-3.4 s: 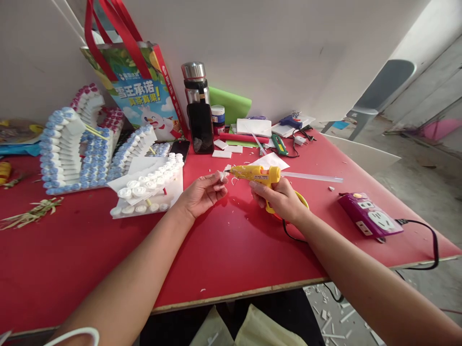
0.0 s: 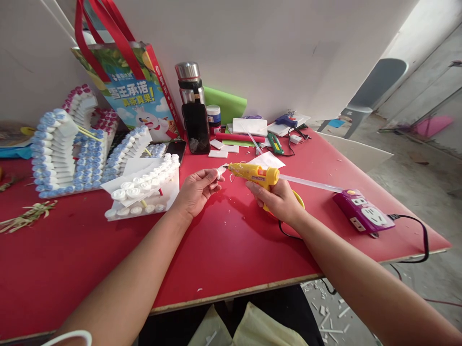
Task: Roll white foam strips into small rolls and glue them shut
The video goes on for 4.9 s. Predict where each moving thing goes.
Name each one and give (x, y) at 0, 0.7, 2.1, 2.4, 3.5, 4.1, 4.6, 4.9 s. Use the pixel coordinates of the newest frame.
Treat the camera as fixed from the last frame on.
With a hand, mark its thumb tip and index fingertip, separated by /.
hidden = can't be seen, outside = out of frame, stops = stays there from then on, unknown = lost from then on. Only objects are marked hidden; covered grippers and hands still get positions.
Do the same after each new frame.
yellow hot glue gun: (260, 176) (260, 176) (256, 178) (254, 179) (260, 175) (258, 178) (266, 173) (315, 169)
right hand: (249, 184)/(262, 200) (248, 182)/(263, 200) (245, 186)/(260, 202) (244, 186)/(260, 202) (248, 182)/(265, 201) (246, 185)/(263, 202) (255, 179)/(268, 198) (298, 171)/(299, 185)

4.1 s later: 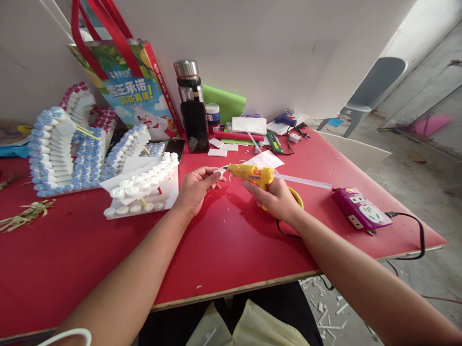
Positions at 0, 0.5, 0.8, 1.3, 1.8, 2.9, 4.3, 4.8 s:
yellow hot glue gun: (257, 176) (265, 172) (313, 167) (313, 175) stops
small white foam strip roll: (221, 173) (221, 173) (223, 173) (225, 173) (224, 174) (228, 178) stops
left hand: (223, 173)/(222, 172) (223, 173)/(222, 172) (226, 174)/(225, 174) (228, 176)/(227, 174) (227, 175)/(226, 176) (236, 182)/(233, 180) (233, 178)/(232, 181) (234, 181)/(225, 181)
right hand: (245, 184)/(262, 200) (254, 177)/(267, 196) (297, 169)/(297, 183) (301, 182)/(318, 193) (311, 196)/(319, 191) (237, 177)/(239, 179) (236, 179)/(236, 181) (234, 182)/(231, 181)

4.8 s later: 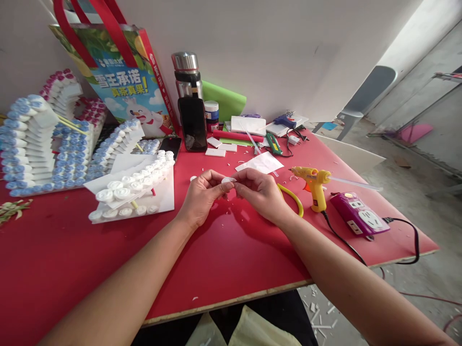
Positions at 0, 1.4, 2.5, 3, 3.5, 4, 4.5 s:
small white foam strip roll: (227, 182) (222, 182) (221, 182) (224, 190) (229, 190) (231, 181) (232, 181)
left hand: (235, 184)/(225, 183) (231, 187)/(217, 187) (231, 185)/(217, 186) (230, 190)/(215, 197) (236, 194)/(223, 194) (238, 182)/(234, 181) (236, 181)/(233, 183)
right hand: (235, 185)/(232, 184) (234, 195)/(221, 181) (232, 191)/(222, 180) (230, 193)/(225, 193) (232, 187)/(235, 188) (234, 182)/(235, 181) (235, 183)/(233, 182)

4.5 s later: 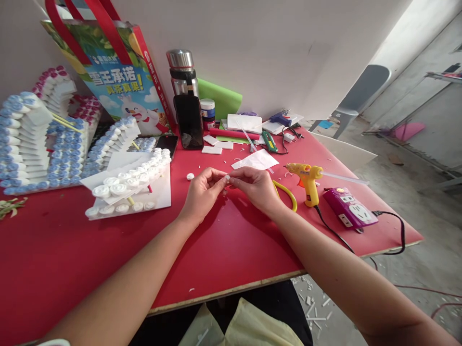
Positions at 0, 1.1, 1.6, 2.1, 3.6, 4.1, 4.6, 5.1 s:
scissors with red and yellow handles: (276, 192) (276, 192) (276, 192) (264, 192) (259, 207) (255, 205) (258, 206) (268, 201)
left hand: (231, 178)/(228, 179) (226, 175)/(222, 174) (224, 177)/(224, 171) (219, 173)/(222, 171) (229, 180)/(224, 175) (231, 180)/(229, 176) (232, 181)/(231, 177) (230, 181)/(229, 173)
right hand: (229, 179)/(228, 179) (235, 178)/(229, 177) (242, 168)/(245, 179) (270, 198)/(274, 190) (246, 224)/(254, 194) (245, 216)/(252, 194) (249, 212)/(253, 199) (254, 208)/(262, 192)

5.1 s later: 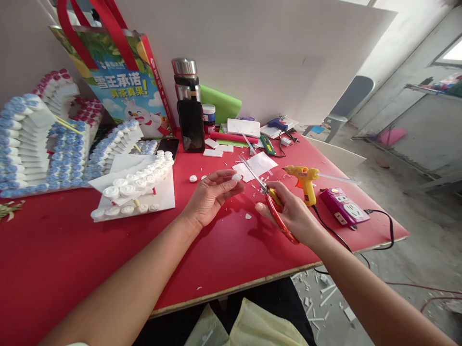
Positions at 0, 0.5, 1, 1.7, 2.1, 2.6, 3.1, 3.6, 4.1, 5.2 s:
small white foam strip roll: (237, 177) (233, 178) (235, 178) (234, 176) (235, 178) (236, 178) (227, 172) (233, 178) (227, 176) (229, 177)
scissors with red and yellow handles: (272, 200) (262, 204) (262, 204) (273, 198) (263, 203) (264, 204) (272, 203) (268, 204) stops
left hand: (236, 181)/(234, 174) (234, 180)/(231, 175) (235, 181)/(233, 176) (232, 178)/(234, 173) (233, 180)/(235, 176) (235, 181)/(237, 177) (225, 173)/(227, 169) (235, 182)/(234, 174) (231, 175)/(230, 178) (232, 177)/(231, 179)
right hand: (258, 207)/(264, 193) (249, 215)/(258, 194) (249, 212)/(255, 196) (259, 205)/(263, 194) (250, 214)/(257, 192) (254, 210)/(259, 198) (268, 208)/(269, 199) (265, 185)/(261, 189) (236, 172)/(238, 178) (236, 171)/(241, 176)

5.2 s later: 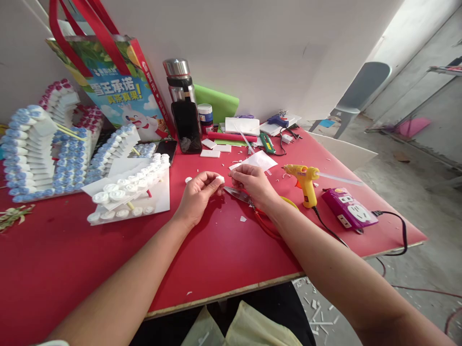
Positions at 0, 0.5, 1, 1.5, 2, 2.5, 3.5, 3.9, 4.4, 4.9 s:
left hand: (223, 179)/(223, 181) (222, 179)/(222, 180) (220, 178)/(220, 179) (222, 179)/(222, 180) (221, 179)/(222, 178) (220, 179)/(221, 179) (221, 180)/(220, 180) (222, 180)/(221, 172) (219, 177)/(222, 170) (225, 183)/(221, 176)
right hand: (229, 173)/(234, 178) (229, 173)/(234, 176) (234, 166)/(237, 178) (228, 177)/(225, 176) (221, 185)/(218, 174) (222, 183)/(217, 179) (222, 186)/(218, 179) (220, 180)/(221, 172) (222, 180)/(223, 169) (222, 179)/(223, 174)

